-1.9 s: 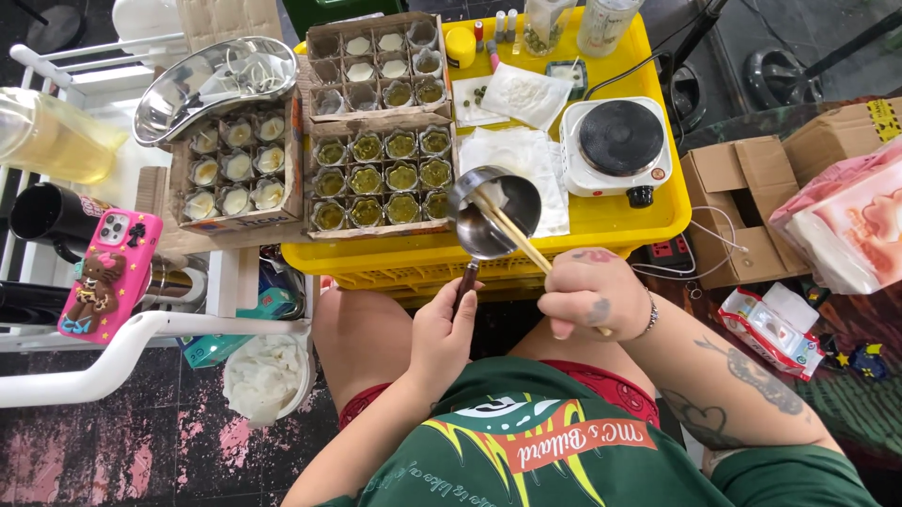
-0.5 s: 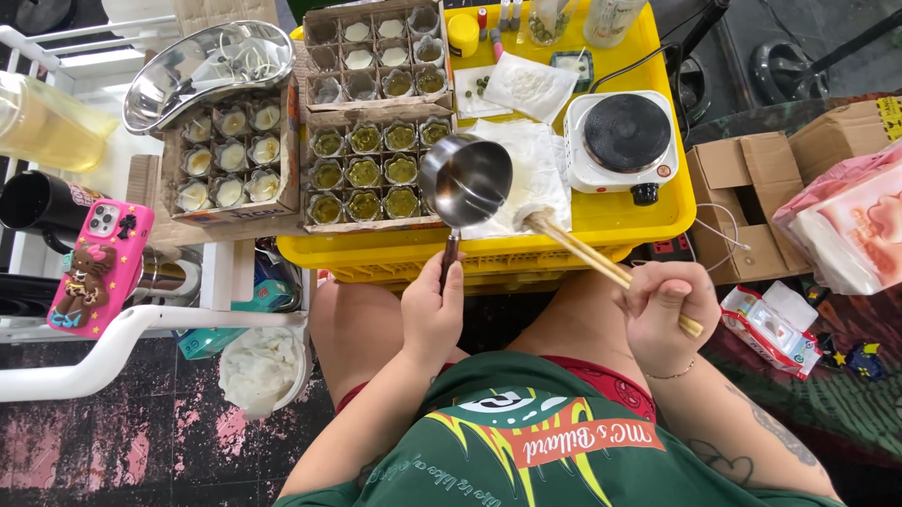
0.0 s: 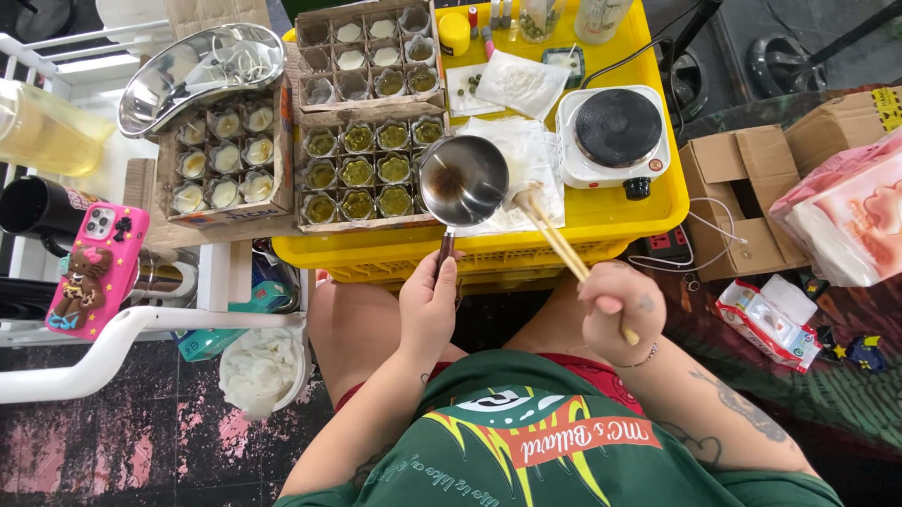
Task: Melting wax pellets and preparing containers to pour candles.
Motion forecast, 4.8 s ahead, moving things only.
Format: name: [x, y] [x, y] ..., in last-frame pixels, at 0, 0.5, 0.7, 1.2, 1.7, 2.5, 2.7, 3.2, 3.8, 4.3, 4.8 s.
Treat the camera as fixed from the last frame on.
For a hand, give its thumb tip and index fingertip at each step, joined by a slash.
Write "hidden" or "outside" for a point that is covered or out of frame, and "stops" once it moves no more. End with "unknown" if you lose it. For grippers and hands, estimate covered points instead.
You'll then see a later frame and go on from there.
small steel saucepan with wooden handle: [464, 180] [458, 178] [461, 180] [483, 196] [554, 143] [648, 97] [647, 97] [626, 147] stops
pair of wooden chopsticks: [575, 265] [587, 276] [612, 263] [623, 266] [734, 245] [827, 250] [831, 255] [837, 256] [433, 302] [294, 335] [307, 352]
crumpled white tissue wad: [524, 196] [536, 205] [552, 196] [522, 193] [623, 133] [740, 125] [744, 130] [743, 124] [327, 302] [280, 352] [296, 360]
left hand: [451, 263]/[463, 256] [446, 260]/[460, 254] [441, 258]/[461, 257] [463, 270]/[476, 266] [507, 230]/[527, 227] [645, 161]/[649, 179] [652, 160]/[660, 174] [609, 187]/[618, 189] [411, 332]/[426, 330] [314, 409]/[327, 399] [296, 425]/[310, 409]
right hand: [600, 300]/[592, 290] [585, 310]/[591, 304] [651, 293]/[638, 280] [718, 309]/[675, 289] [877, 298]/[819, 280] outside/[868, 332] outside/[864, 342] outside/[871, 350] [501, 269]/[487, 282] [280, 325]/[287, 334] [301, 352]/[306, 352]

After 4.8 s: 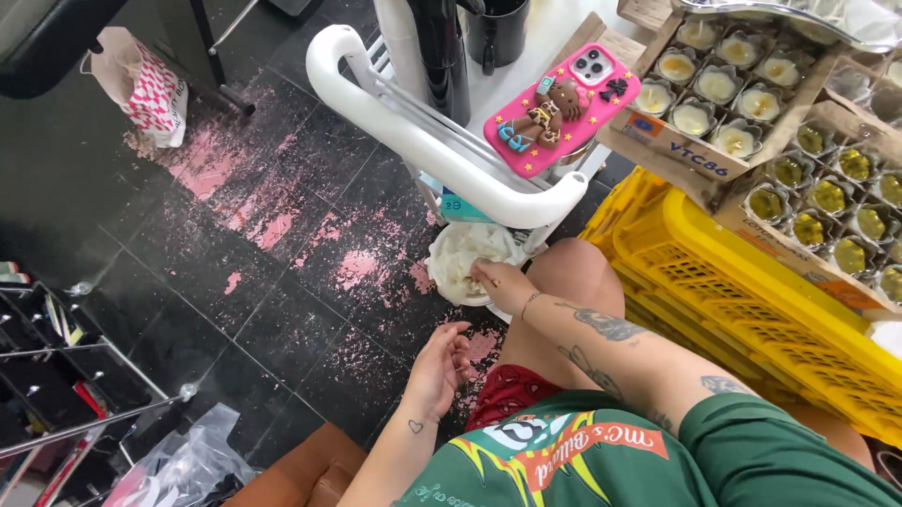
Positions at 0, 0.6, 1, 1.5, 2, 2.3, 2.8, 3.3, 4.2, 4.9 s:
pair of wooden chopsticks: [481, 276] [491, 275] [483, 268] [476, 295] [472, 292] [488, 274] [559, 280] outside outside outside
crumpled white tissue wad: [467, 276] [465, 285] [461, 279] [458, 294] [456, 296] hidden hidden hidden hidden hidden
left hand: [450, 332]/[464, 327] [444, 331]/[457, 326] [441, 335]/[454, 329] [441, 336]/[454, 329] [446, 341]/[459, 337] [446, 337]/[459, 331] [458, 323]/[471, 320] [625, 282]/[629, 279] [716, 339]/[713, 312] [719, 339]/[717, 305]
right hand: [477, 272]/[478, 275] [481, 270]/[482, 282] [478, 251]/[474, 261] [464, 295]/[465, 297] [463, 294]/[463, 294] [476, 269]/[474, 275] [561, 285]/[567, 282] outside outside outside

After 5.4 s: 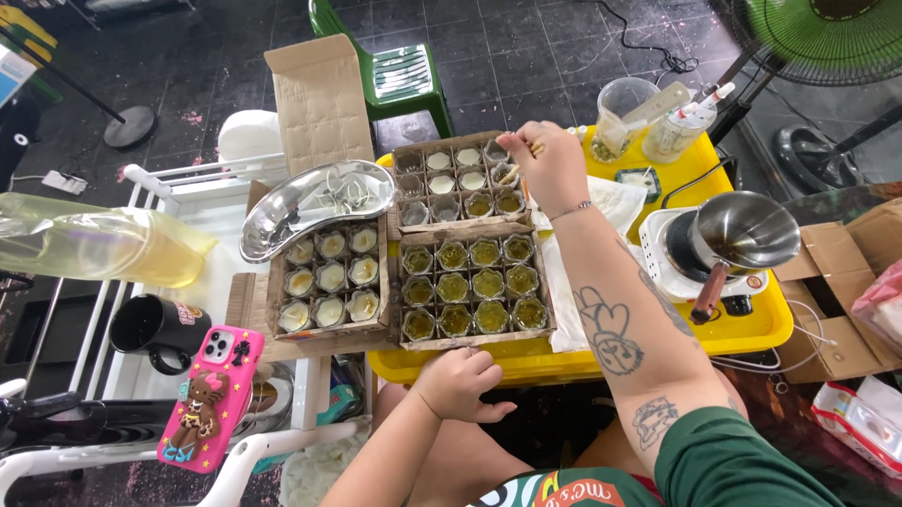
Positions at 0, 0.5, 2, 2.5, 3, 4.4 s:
pair of wooden chopsticks: [519, 161] [524, 159] [538, 151] [532, 149] [539, 144] [523, 150]
right hand: [502, 140]/[518, 149] [508, 127]/[521, 134] [535, 100]/[545, 123] [522, 100]/[540, 121] [533, 92]/[547, 114] [505, 115]/[518, 126]

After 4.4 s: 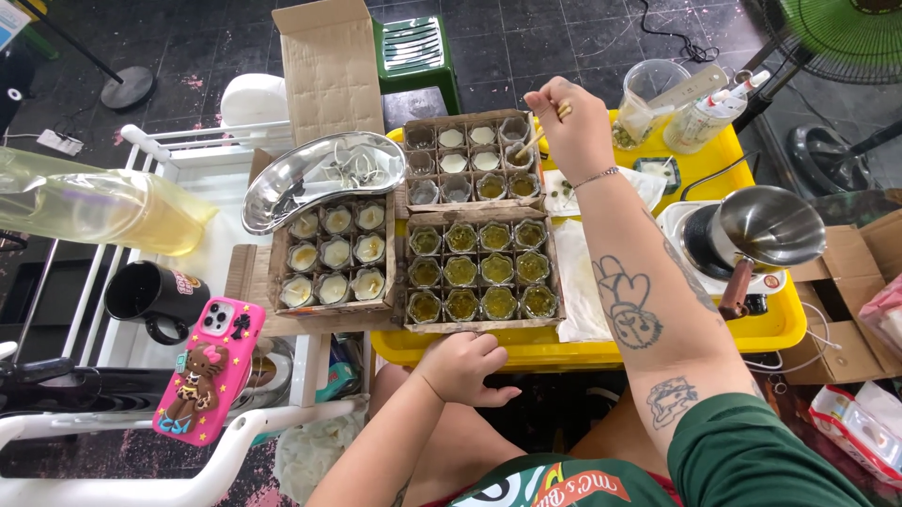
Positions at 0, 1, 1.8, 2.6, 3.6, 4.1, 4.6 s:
small steel saucepan with wooden handle: [767, 228] [767, 228] [767, 228] [767, 228] [767, 228] [810, 240] [728, 224]
pair of wooden chopsticks: [541, 131] [553, 125] [538, 135] [549, 140] [767, 201] outside [835, 286]
left hand: [513, 392]/[488, 366] [511, 390]/[487, 365] [512, 391]/[487, 364] [512, 390]/[486, 363] [583, 352]/[572, 341] [711, 265]/[680, 266] [642, 296]/[641, 302]
right hand: [525, 92]/[538, 105] [541, 82]/[551, 100] [526, 92]/[538, 105] [543, 98]/[556, 113] [850, 227]/[804, 222] outside [730, 293]/[762, 299]

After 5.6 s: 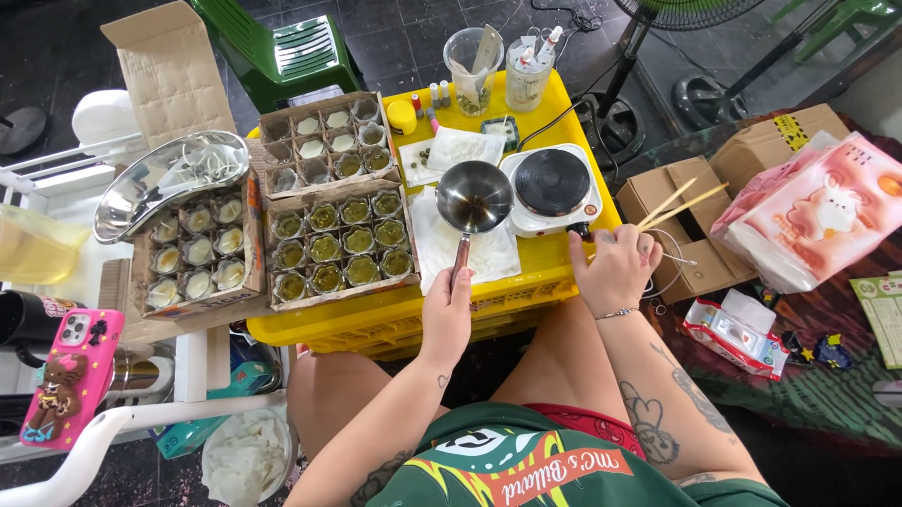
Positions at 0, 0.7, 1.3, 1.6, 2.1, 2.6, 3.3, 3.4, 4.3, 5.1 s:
pair of wooden chopsticks: [648, 225] [655, 219] [662, 232] [660, 227] [663, 231] [658, 226] [659, 228] [658, 228] [657, 219] [510, 217]
small faceted glass candle cup: [371, 135] [371, 135] [371, 135] [371, 135] [371, 135] [378, 140] [381, 137] [381, 136] [408, 247] [438, 262]
left hand: [464, 273]/[473, 274] [459, 272]/[471, 275] [468, 265]/[474, 279] [467, 284]/[469, 282] [385, 163]/[361, 149] [390, 156]/[356, 139] [393, 156]/[356, 134] [391, 154]/[355, 135] [419, 269]/[394, 241] [445, 282]/[422, 248]
right hand: [573, 238]/[595, 241] [571, 236]/[600, 238] [580, 259]/[601, 255] [615, 270]/[624, 263] [602, 260]/[610, 260] [586, 263]/[605, 260] [587, 259]/[607, 256] [587, 258]/[607, 256] [588, 247]/[608, 246] [468, 288]/[449, 269]

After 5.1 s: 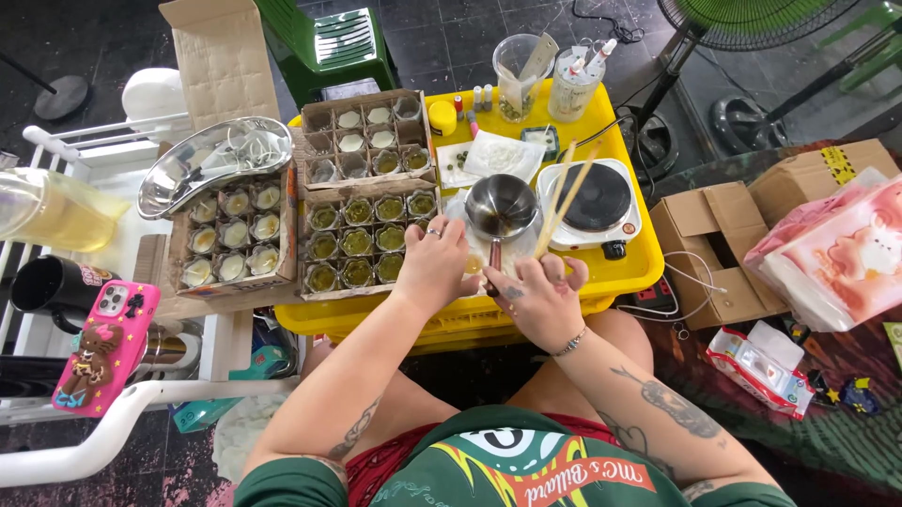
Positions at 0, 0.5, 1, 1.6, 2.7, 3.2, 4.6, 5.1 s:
pair of wooden chopsticks: [550, 225] [586, 234] [598, 232] [601, 231] [604, 229] [651, 250] [605, 231] [609, 233]
left hand: [475, 284]/[456, 248] [479, 276]/[458, 251] [483, 235]/[423, 157] [490, 242]/[447, 145] [488, 296]/[451, 239] [502, 270]/[458, 226] [494, 248]/[465, 147] [484, 281]/[428, 208]
right hand: [500, 291]/[484, 270] [529, 285]/[512, 271] [534, 290]/[522, 269] [536, 289]/[525, 267] [527, 286]/[529, 261] [551, 308]/[570, 283] [534, 292]/[525, 275] [532, 290]/[529, 272]

